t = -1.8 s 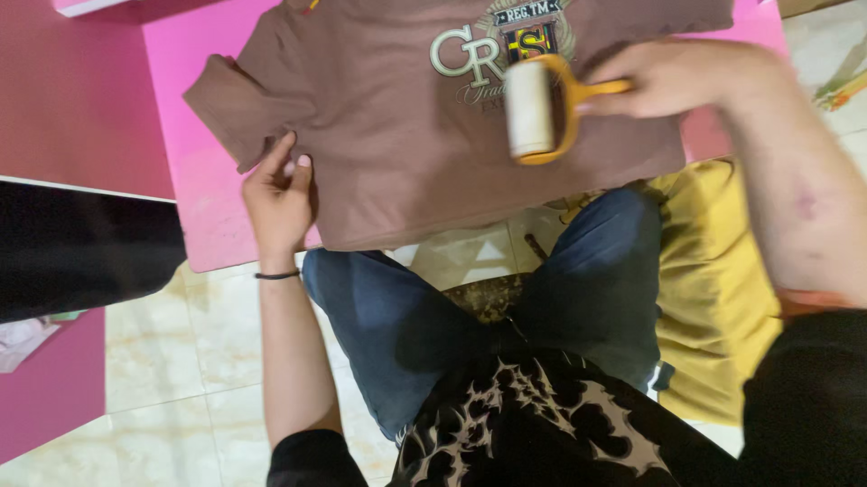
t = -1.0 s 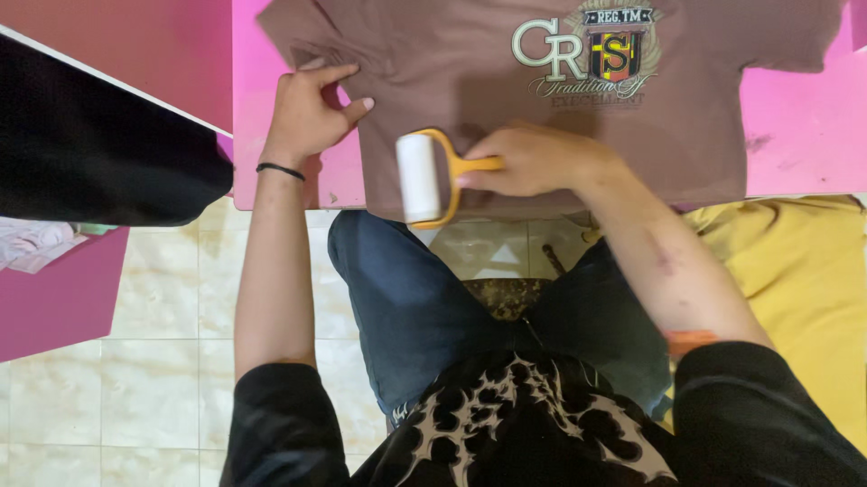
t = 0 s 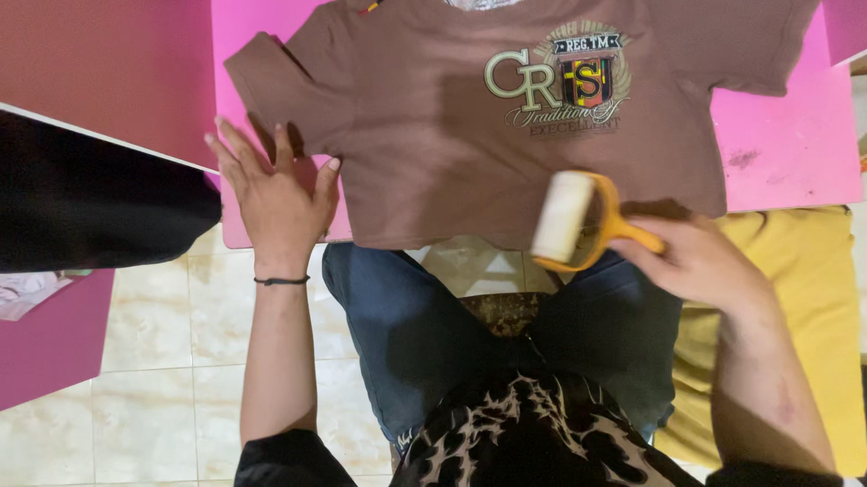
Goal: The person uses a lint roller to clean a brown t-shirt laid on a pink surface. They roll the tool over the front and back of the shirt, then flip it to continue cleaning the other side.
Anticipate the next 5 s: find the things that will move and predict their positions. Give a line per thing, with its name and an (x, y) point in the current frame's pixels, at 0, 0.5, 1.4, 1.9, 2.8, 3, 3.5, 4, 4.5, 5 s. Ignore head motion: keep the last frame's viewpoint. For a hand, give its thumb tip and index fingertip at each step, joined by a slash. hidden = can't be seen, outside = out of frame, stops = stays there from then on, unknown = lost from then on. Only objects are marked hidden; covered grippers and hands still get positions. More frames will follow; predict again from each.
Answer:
lint roller with orange handle: (583, 223) (555, 69) (623, 53) outside (423, 71) (425, 67) (401, 52) (504, 61) (413, 50) (570, 68)
brown printed t-shirt: (522, 122) (520, 128) (520, 100) (536, 65) (519, 104) (508, 105) (510, 95) (512, 92) (526, 92) (515, 90)
left hand: (337, 164)/(279, 125) (392, 165)/(362, 94) (389, 113)/(379, 51) (396, 34)/outside (387, 264)/(359, 258) (360, 272)/(342, 257) (363, 239)/(368, 256) (345, 163)/(316, 142) (350, 146)/(351, 146) (363, 188)/(347, 205)
right hand: (618, 251)/(610, 230) (570, 95)/(590, 111) (648, 87)/(681, 47) outside (452, 69)/(448, 48) (455, 66)/(448, 45) (422, 49)/(416, 30) (538, 69)/(535, 38) (441, 55)/(437, 29) (604, 77)/(594, 48)

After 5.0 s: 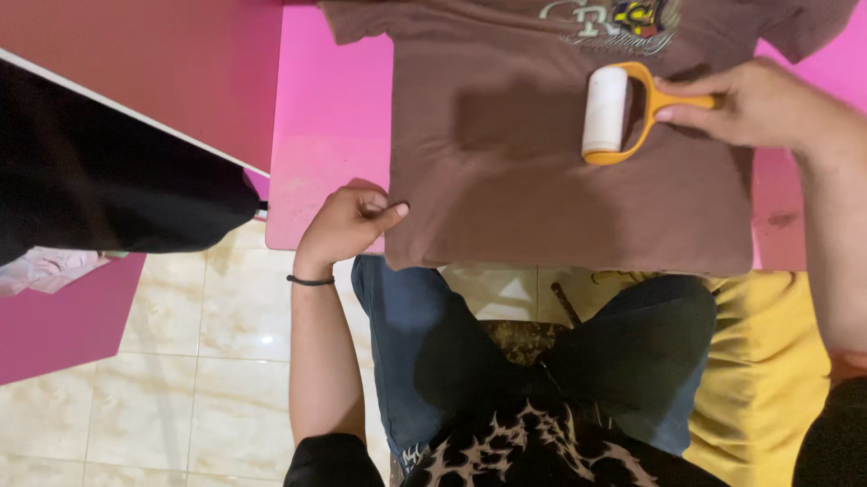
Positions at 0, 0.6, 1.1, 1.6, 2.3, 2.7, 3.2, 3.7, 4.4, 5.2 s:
lint roller with orange handle: (625, 111) (477, 124) (501, 133) (587, 136) (444, 161) (651, 156) (424, 173) (610, 173) (576, 197) (523, 217)
left hand: (403, 208)/(385, 222) (391, 204)/(383, 220) (385, 202)/(385, 218) (383, 205)/(389, 215) (390, 248)/(375, 236) (404, 268)/(359, 257) (395, 268)/(361, 252) (393, 264)/(360, 248) (396, 275)/(361, 249) (379, 246)/(364, 245)
right hand: (659, 124)/(651, 94) (504, 128)/(495, 109) (534, 133)/(527, 113) (633, 144)/(620, 120) (477, 164)/(463, 138) (698, 167)/(689, 139) (457, 178)/(442, 151) (655, 191)/(638, 160) (617, 211)/(593, 191) (560, 229)/(543, 221)

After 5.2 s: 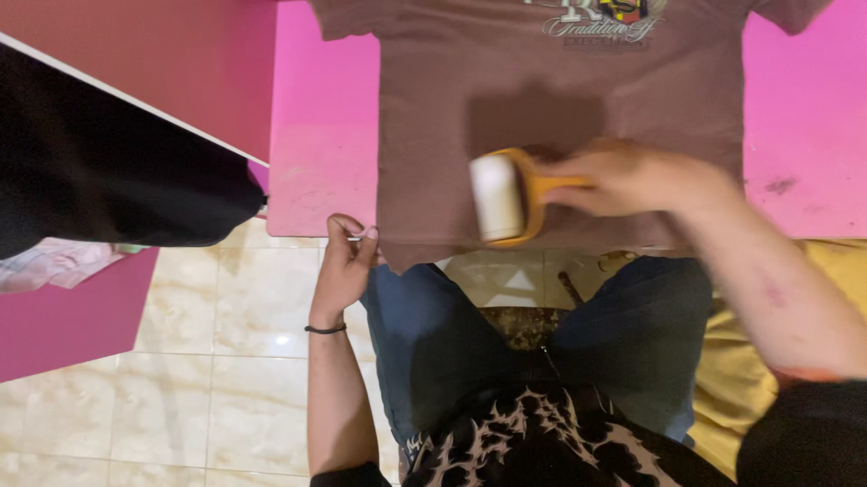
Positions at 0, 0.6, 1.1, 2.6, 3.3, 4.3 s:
lint roller with orange handle: (513, 195) (444, 195) (588, 186) (664, 220) (683, 222) (689, 189)
left hand: (373, 230)/(359, 230) (383, 228)/(361, 228) (383, 226)/(362, 227) (421, 78)/(412, 72) (422, 76)/(413, 75) (413, 67)/(407, 71)
right hand: (550, 205)/(534, 199) (473, 217)/(476, 179) (593, 221)/(631, 193) (665, 262)/(712, 235) (684, 257)/(696, 256) (695, 224)/(703, 234)

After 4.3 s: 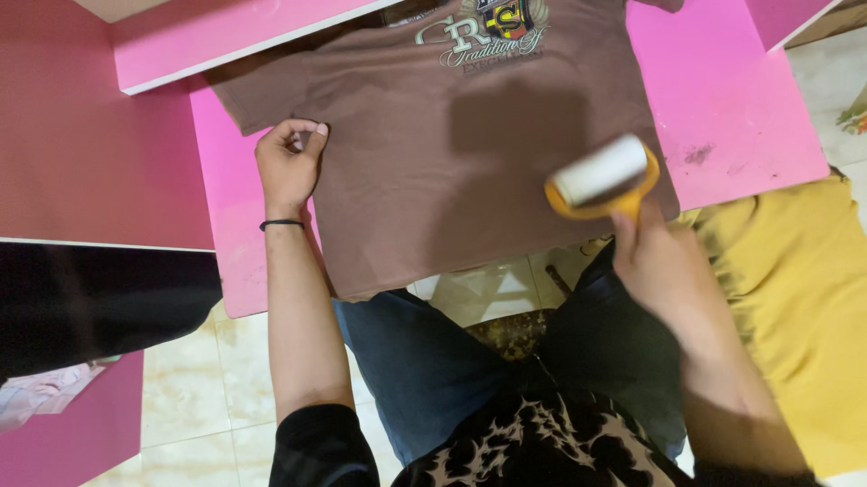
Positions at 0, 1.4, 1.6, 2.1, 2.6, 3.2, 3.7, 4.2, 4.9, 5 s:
lint roller with orange handle: (606, 181) (651, 154) (669, 175) (663, 120) (585, 196) (616, 170) (604, 145) (696, 161) (697, 148) (677, 154)
left hand: (324, 127)/(319, 132) (319, 128)/(316, 130) (320, 127)/(317, 130) (321, 127)/(315, 127) (330, 132)/(317, 127) (404, 191)/(378, 130) (435, 148)/(410, 104) (589, 95)/(610, 61) (617, 111)/(648, 80) (624, 105)/(651, 71)
right hand: (617, 215)/(632, 220) (665, 190)/(676, 176) (688, 207)/(696, 186) (716, 129)/(703, 155) (616, 193)/(612, 177) (662, 163)/(663, 149) (641, 143)/(649, 123) (736, 167)/(748, 150) (744, 151)/(780, 138) (720, 153)/(759, 145)

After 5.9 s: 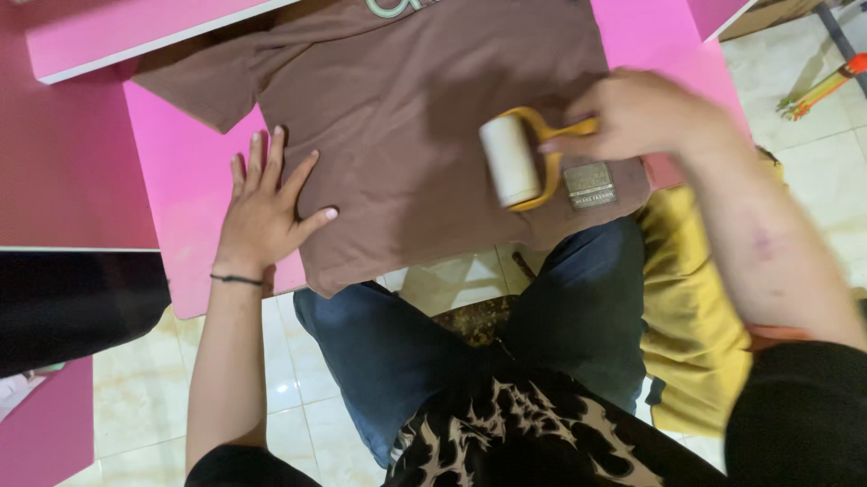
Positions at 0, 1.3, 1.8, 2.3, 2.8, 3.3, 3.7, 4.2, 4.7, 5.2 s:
lint roller with orange handle: (526, 157) (645, 149) (460, 180) (633, 148) (490, 185) (536, 167) (555, 168) (502, 185) (628, 164) (418, 203)
left hand: (337, 215)/(313, 156) (318, 209)/(269, 157) (310, 212)/(275, 162) (308, 211)/(289, 180) (315, 221)/(280, 167) (310, 216)/(269, 164) (308, 213)/(268, 163) (306, 213)/(266, 162) (300, 212)/(264, 162) (293, 204)/(261, 160)
right hand: (557, 155)/(589, 136) (674, 145)/(718, 150) (484, 175)/(533, 165) (668, 145)/(693, 142) (520, 190)/(525, 160) (572, 164)/(600, 168) (587, 170)/(616, 176) (528, 182)/(563, 180) (652, 171)/(679, 173) (446, 201)/(473, 200)

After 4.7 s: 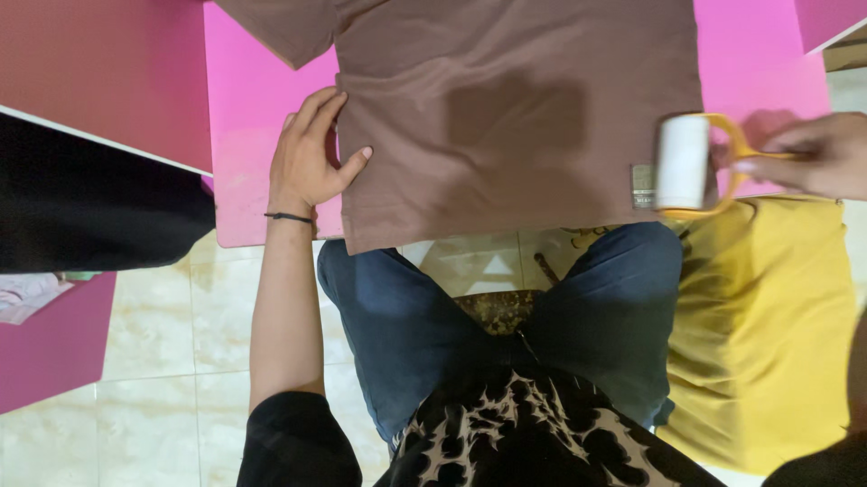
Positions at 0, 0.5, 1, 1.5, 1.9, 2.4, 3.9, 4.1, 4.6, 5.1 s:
lint roller with orange handle: (702, 165) (483, 167) (711, 188) (649, 99) (712, 205) (710, 132) (645, 153) (671, 163) (464, 163) (466, 167)
brown printed t-shirt: (515, 95) (519, 88) (519, 89) (511, 98) (499, 105) (510, 82) (514, 85) (512, 84) (512, 86) (482, 84)
left hand: (366, 155)/(341, 96) (360, 145)/(338, 94) (411, 115)/(403, 78) (545, 125)/(569, 98) (667, 122)/(698, 91) (665, 72)/(699, 25) (354, 184)/(349, 151) (359, 180)/(335, 139) (346, 163)/(340, 130) (334, 223)/(302, 192)
right hand: (729, 175)/(754, 183) (514, 169)/(538, 174) (750, 202)/(755, 202) (667, 122)/(679, 160) (727, 237)/(745, 269) (731, 154)/(741, 174) (673, 164)/(694, 169) (706, 179)/(719, 175) (486, 170)/(509, 172) (485, 172)/(527, 180)

